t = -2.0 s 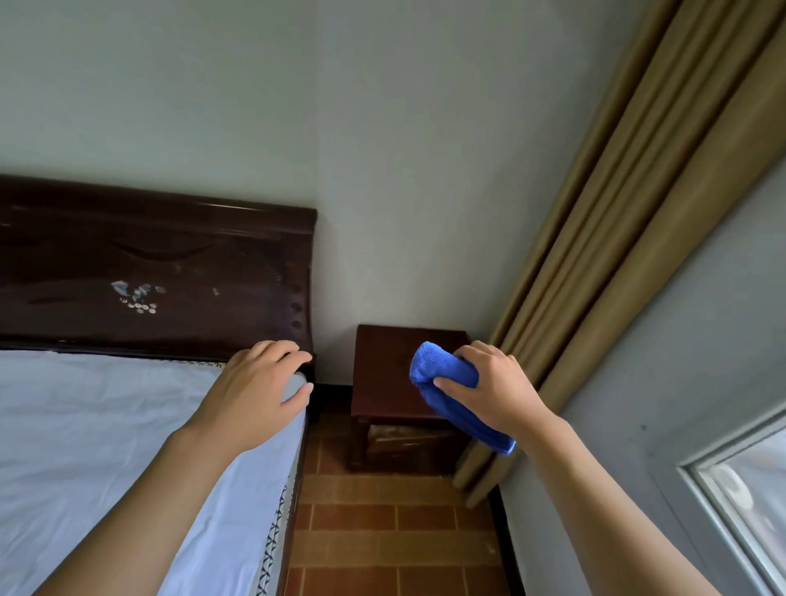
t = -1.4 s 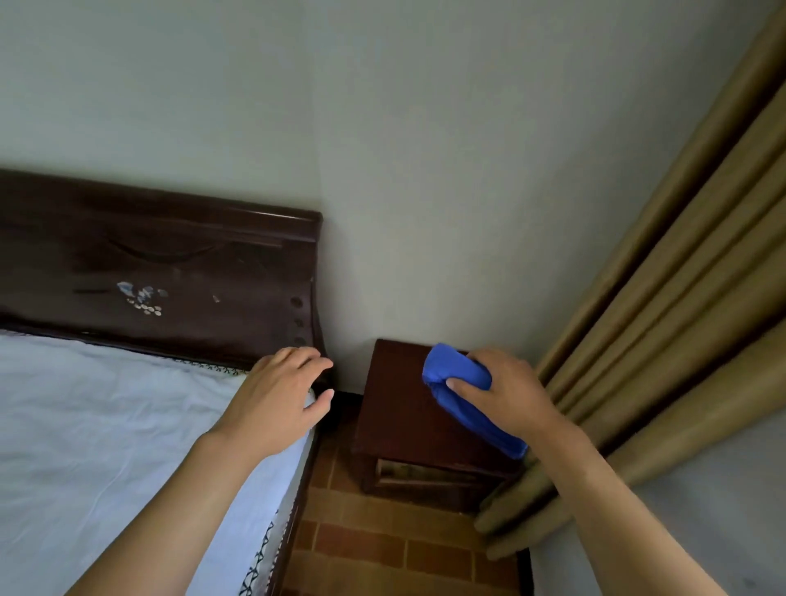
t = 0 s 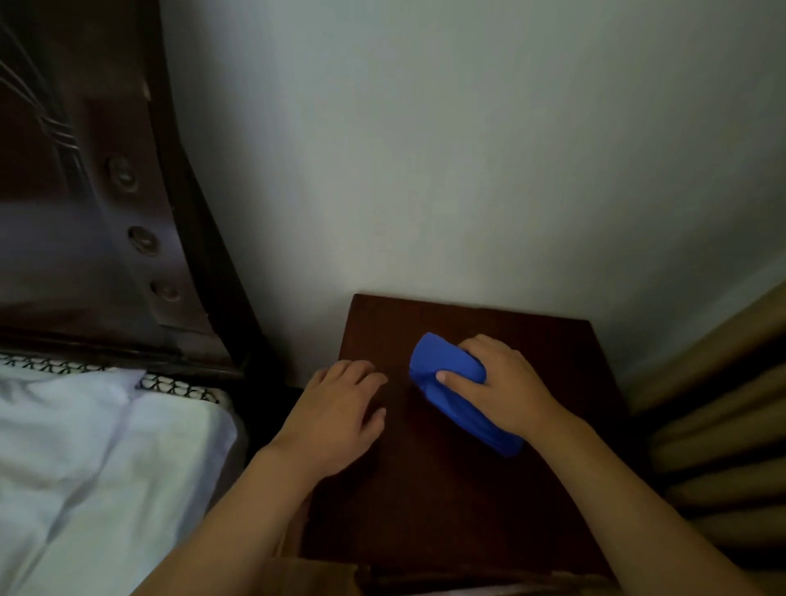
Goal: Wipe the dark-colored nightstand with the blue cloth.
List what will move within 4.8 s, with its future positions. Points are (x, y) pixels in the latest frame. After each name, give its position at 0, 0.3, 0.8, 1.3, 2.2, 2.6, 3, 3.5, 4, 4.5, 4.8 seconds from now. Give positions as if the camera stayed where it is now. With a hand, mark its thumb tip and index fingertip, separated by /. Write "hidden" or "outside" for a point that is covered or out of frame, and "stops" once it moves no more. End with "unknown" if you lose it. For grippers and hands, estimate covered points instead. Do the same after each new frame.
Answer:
blue cloth: (456, 390) (447, 339) (414, 320) (387, 316) (357, 316) (476, 322) (444, 320) (540, 324) (528, 327) (552, 331) (495, 342)
left hand: (385, 407)/(387, 372) (394, 391)/(397, 361) (392, 388)/(398, 359) (394, 389)/(401, 363) (393, 390)/(401, 365) (393, 388)/(400, 364) (433, 390)/(442, 366) (470, 388)/(477, 365) stops
right hand: (439, 369)/(451, 366) (432, 327)/(448, 325) (398, 312)/(412, 313) (379, 310)/(390, 312) (350, 311)/(366, 315) (466, 318)/(478, 321) (431, 314)/(450, 317) (528, 318)/(544, 326) (518, 324)/(533, 328) (542, 323)/(555, 331) (485, 336)/(500, 339)

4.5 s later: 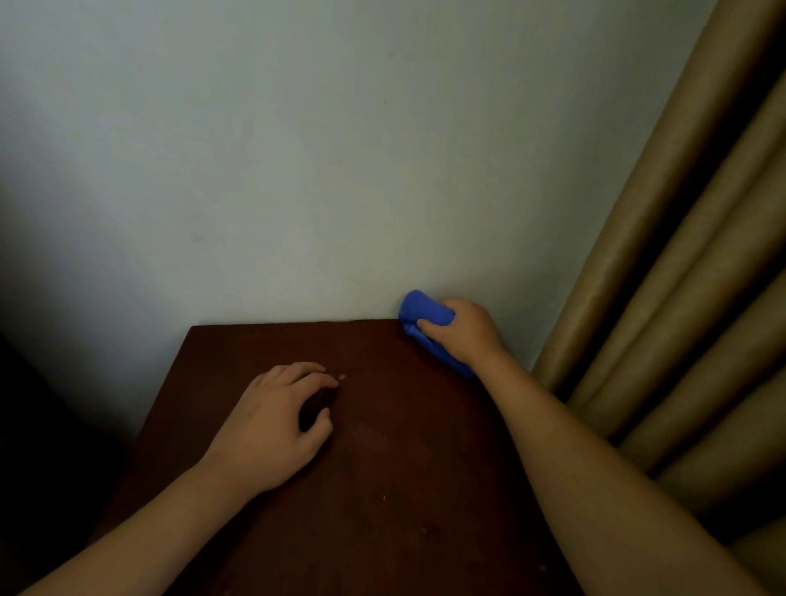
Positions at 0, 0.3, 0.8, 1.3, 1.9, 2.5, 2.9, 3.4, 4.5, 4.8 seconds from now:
blue cloth: (434, 331) (368, 351) (452, 338) (429, 407) (435, 340) (406, 356) (325, 350) (429, 348) (393, 355) (287, 364)
left hand: (329, 408)/(340, 380) (328, 411)/(338, 380) (326, 410)/(337, 379) (326, 411)/(337, 377) (325, 409)/(338, 381) (325, 410)/(337, 382) (316, 413)/(322, 385) (303, 415)/(314, 391) (214, 470)/(230, 428) (215, 472)/(228, 429)
right hand: (420, 323)/(436, 330) (354, 347)/(374, 348) (440, 330)/(460, 339) (414, 398)/(444, 402) (419, 329)/(445, 338) (392, 345)/(418, 351) (311, 341)/(341, 346) (414, 338)/(435, 345) (381, 343)/(401, 348) (271, 356)/(293, 346)

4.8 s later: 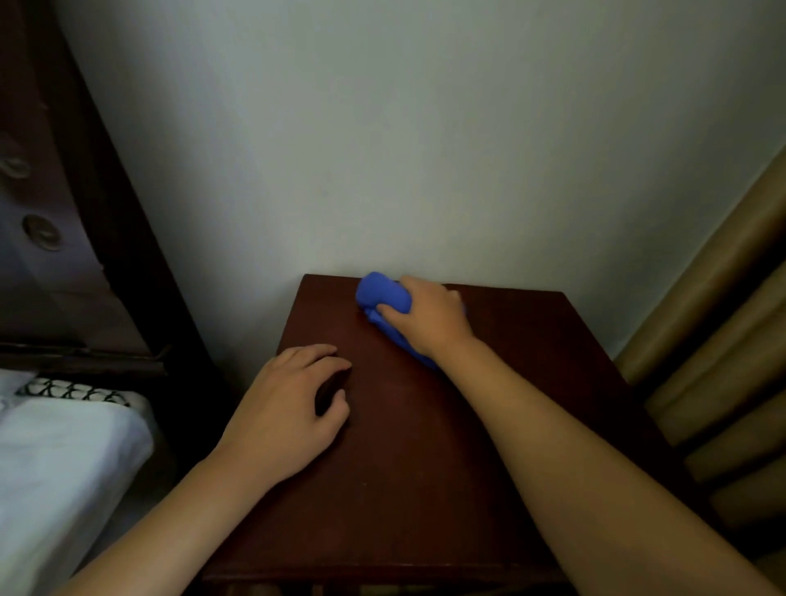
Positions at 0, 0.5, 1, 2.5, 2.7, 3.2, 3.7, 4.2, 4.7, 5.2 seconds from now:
blue cloth: (391, 315) (428, 313) (299, 315) (294, 341) (285, 304) (258, 354) (245, 368) (438, 339) (340, 345) (540, 359)
left hand: (345, 390)/(352, 358) (310, 406)/(331, 379) (306, 405)/(326, 380) (286, 426)/(303, 402) (279, 425)/(299, 406) (273, 465)/(292, 431) (270, 469)/(291, 433) (346, 427)/(360, 397) (345, 429)/(358, 399) (389, 420)/(403, 390)
right hand: (379, 304)/(396, 299) (414, 306)/(430, 304) (287, 309)/(305, 298) (280, 331)/(302, 325) (275, 295)/(298, 297) (246, 345)/(275, 340) (233, 365)/(264, 357) (428, 326)/(455, 333) (331, 337)/(355, 326) (531, 342)/(559, 356)

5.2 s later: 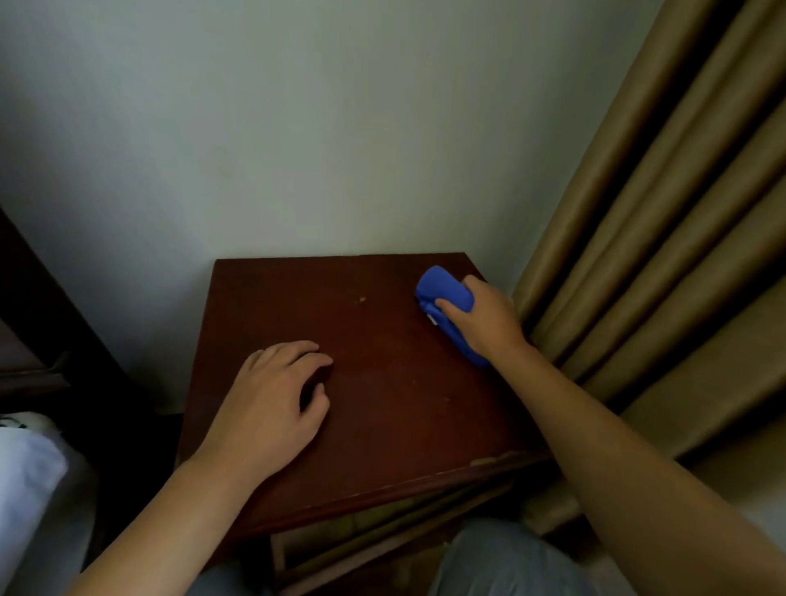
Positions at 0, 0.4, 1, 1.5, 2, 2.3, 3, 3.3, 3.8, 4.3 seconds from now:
blue cloth: (448, 311) (344, 316) (478, 300) (380, 314) (455, 280) (453, 329) (452, 296) (486, 380) (475, 301) (486, 396)
left hand: (322, 383)/(332, 355) (323, 389)/(330, 362) (372, 370)/(382, 350) stops
right hand: (439, 298)/(462, 306) (337, 307)/(356, 296) (470, 289)/(493, 298) (373, 306)/(392, 301) (446, 270)/(464, 274) (443, 319)/(467, 324) (442, 285)/(464, 293) (469, 369)/(497, 371) (463, 291)/(488, 300) (474, 384)/(500, 386)

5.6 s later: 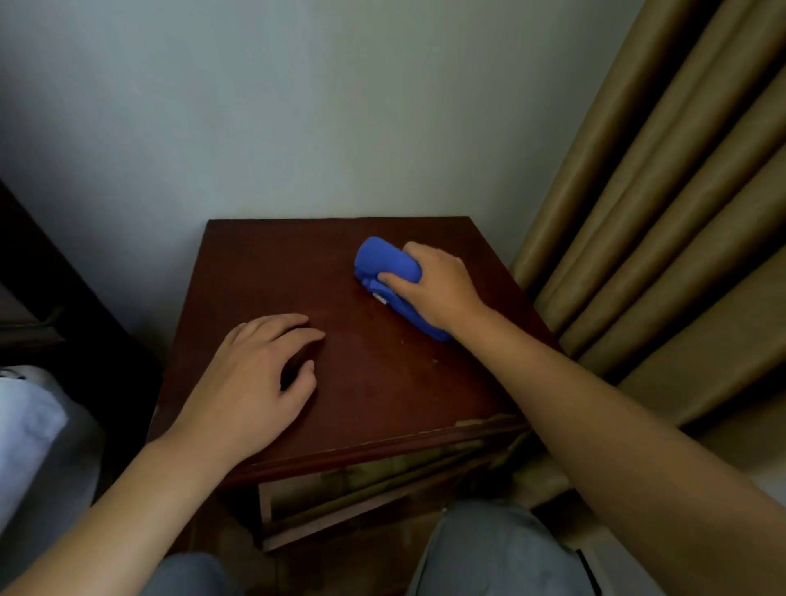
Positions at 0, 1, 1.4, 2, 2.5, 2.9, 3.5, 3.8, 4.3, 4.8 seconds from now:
blue cloth: (394, 284) (419, 284) (375, 369) (384, 292) (247, 318) (357, 282) (205, 329) (264, 321) (133, 349) (248, 298)
left hand: (311, 359)/(322, 333) (309, 362)/(320, 333) (295, 368)/(307, 340) (242, 388)/(254, 357) (231, 401)/(243, 368) (225, 399)/(238, 368) (158, 449)/(180, 408) (146, 463)/(165, 413) (147, 468)/(166, 414) (138, 478)/(153, 422)
right hand: (383, 274)/(409, 277) (410, 269)/(435, 277) (363, 359)/(382, 348) (370, 279)/(395, 283) (231, 315)/(249, 295) (341, 272)/(359, 272) (187, 326)/(206, 307) (246, 316)/(263, 303) (112, 346)/(145, 329) (232, 289)/(260, 286)

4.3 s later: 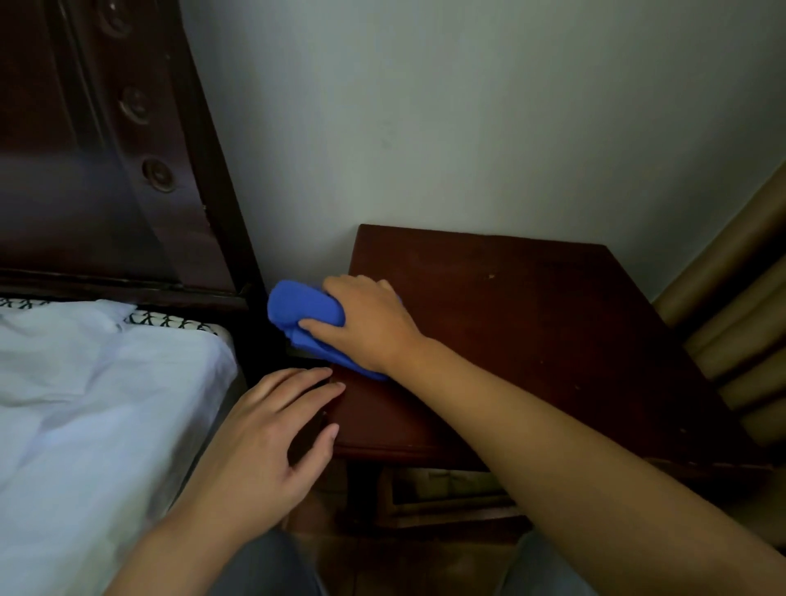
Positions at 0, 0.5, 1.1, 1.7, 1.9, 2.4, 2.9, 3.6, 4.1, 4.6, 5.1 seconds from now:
blue cloth: (316, 326) (400, 297) (365, 317) (335, 396) (441, 331) (437, 418) (533, 325) (626, 402) (515, 395) (699, 422) (654, 338)
left hand: (333, 426)/(343, 385) (328, 433)/(334, 389) (319, 445)/(317, 418) (325, 448)/(317, 418) (362, 431)/(359, 395) (403, 382)/(403, 354) (400, 379)/(406, 353) (452, 351)/(453, 328) (442, 358)/(448, 330) (527, 344)/(531, 317) (534, 342)/(530, 315)
right hand: (304, 320)/(325, 311) (388, 287)/(411, 288) (353, 304)/(377, 304) (321, 379)/(336, 352) (430, 318)/(449, 314) (427, 409)/(438, 384) (523, 309)/(543, 315) (621, 379)/(641, 392) (515, 387)/(539, 392) (698, 396)/(717, 416) (642, 317)/(668, 334)

